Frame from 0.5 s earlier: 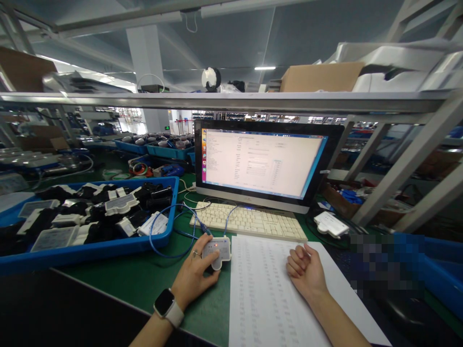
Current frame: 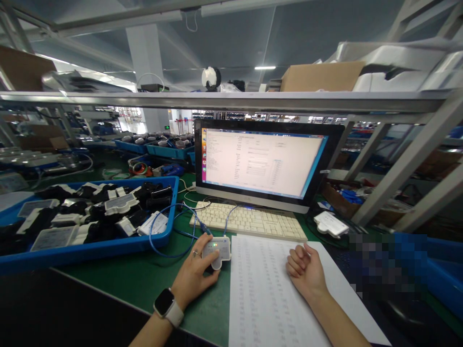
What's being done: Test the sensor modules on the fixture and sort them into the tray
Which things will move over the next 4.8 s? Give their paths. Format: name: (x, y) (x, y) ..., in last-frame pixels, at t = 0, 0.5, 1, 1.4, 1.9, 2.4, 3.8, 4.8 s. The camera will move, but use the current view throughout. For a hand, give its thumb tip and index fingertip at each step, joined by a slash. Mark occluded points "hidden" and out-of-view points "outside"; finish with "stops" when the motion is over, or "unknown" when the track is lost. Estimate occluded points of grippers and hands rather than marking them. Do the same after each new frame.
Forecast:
blue cable with small probe board: (205, 229) (205, 229) (199, 224) (199, 219) (192, 226) (194, 236) (209, 240) (208, 246)
black computer mouse: (404, 307) (404, 307) (404, 307) (404, 307) (404, 307) (404, 307) (404, 307) (391, 302)
left hand: (213, 266)/(219, 255) (213, 267)/(220, 254) (205, 226)/(201, 232) (209, 225)/(201, 221) (201, 229)/(193, 216) (198, 236)/(192, 227) (207, 245)/(209, 230) (207, 252)/(211, 237)
right hand: (301, 242)/(304, 258) (302, 242)/(303, 258) (301, 243)/(303, 257) (301, 242)/(302, 257) (300, 243)/(302, 256) (300, 243)/(301, 256) (300, 242)/(301, 256) (374, 292)/(374, 278)

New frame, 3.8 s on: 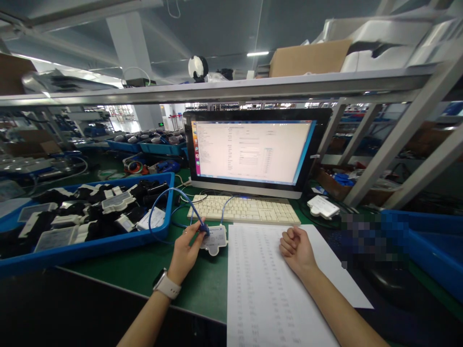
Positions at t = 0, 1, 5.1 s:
black computer mouse: (383, 279) (375, 271) (372, 271)
right hand: (292, 225)/(293, 238) (360, 265)/(360, 253) (362, 268)/(358, 256)

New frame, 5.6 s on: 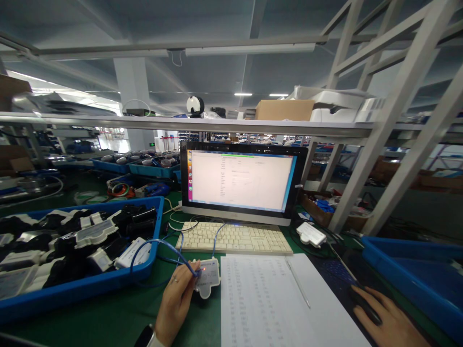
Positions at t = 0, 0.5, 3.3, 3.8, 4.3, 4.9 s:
blue cable with small probe board: (195, 274) (195, 274) (195, 275) (183, 268) (173, 272) (173, 280)
left hand: (195, 280)/(201, 264) (194, 280)/(200, 265) (193, 280)/(200, 266) (183, 277)/(187, 261) (178, 266)/(176, 252) (181, 268)/(177, 276)

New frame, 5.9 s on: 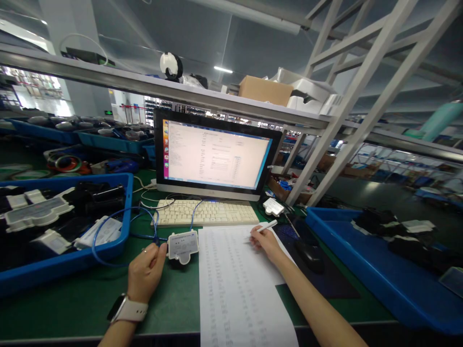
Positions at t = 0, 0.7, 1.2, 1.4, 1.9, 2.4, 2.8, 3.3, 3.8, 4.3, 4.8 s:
white pen: (263, 229) (262, 239) (263, 239) (263, 238) (263, 238) (264, 237) (264, 238) (274, 235) (280, 241) stops
right hand: (252, 231)/(253, 235) (251, 239)/(255, 243) (251, 238)/(256, 244) (251, 238)/(256, 243) (252, 238)/(256, 244) (253, 237)/(257, 243) (253, 238)/(258, 243) (257, 229)/(259, 234) (269, 226)/(265, 238) stops

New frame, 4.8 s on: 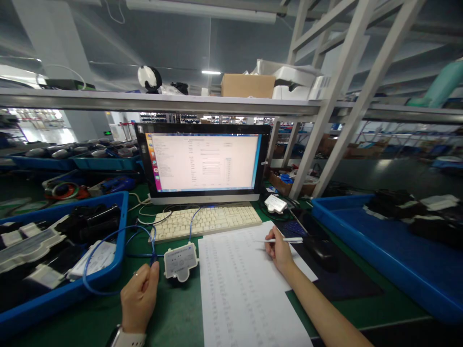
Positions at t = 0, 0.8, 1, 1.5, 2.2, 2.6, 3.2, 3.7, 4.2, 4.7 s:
blue cable with small probe board: (153, 259) (154, 259) (154, 259) (154, 259) (154, 259) (156, 265) (156, 271) stops
left hand: (160, 267)/(150, 291) (159, 266)/(149, 292) (159, 267)/(149, 293) (159, 267)/(148, 293) (159, 267)/(151, 292) (167, 273)/(158, 300) (271, 280)/(261, 259) stops
right hand: (274, 226)/(270, 239) (277, 226)/(272, 239) (277, 225)/(272, 239) (277, 226)/(271, 239) (277, 226)/(271, 238) (259, 229)/(267, 242) (262, 236)/(270, 242) stops

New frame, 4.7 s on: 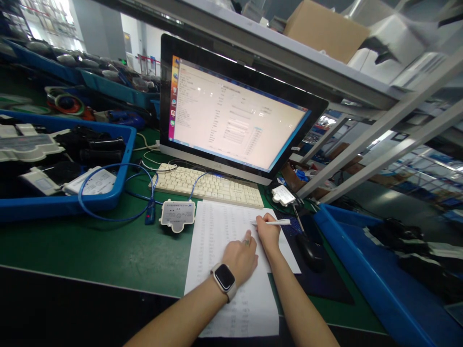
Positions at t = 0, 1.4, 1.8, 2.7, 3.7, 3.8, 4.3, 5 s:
white pen: (272, 223) (273, 223) (287, 228) (278, 225) (266, 221) stops
right hand: (259, 219)/(264, 226) (261, 219)/(267, 227) (271, 211)/(272, 224) (263, 208)/(264, 215) (253, 219)/(257, 226) stops

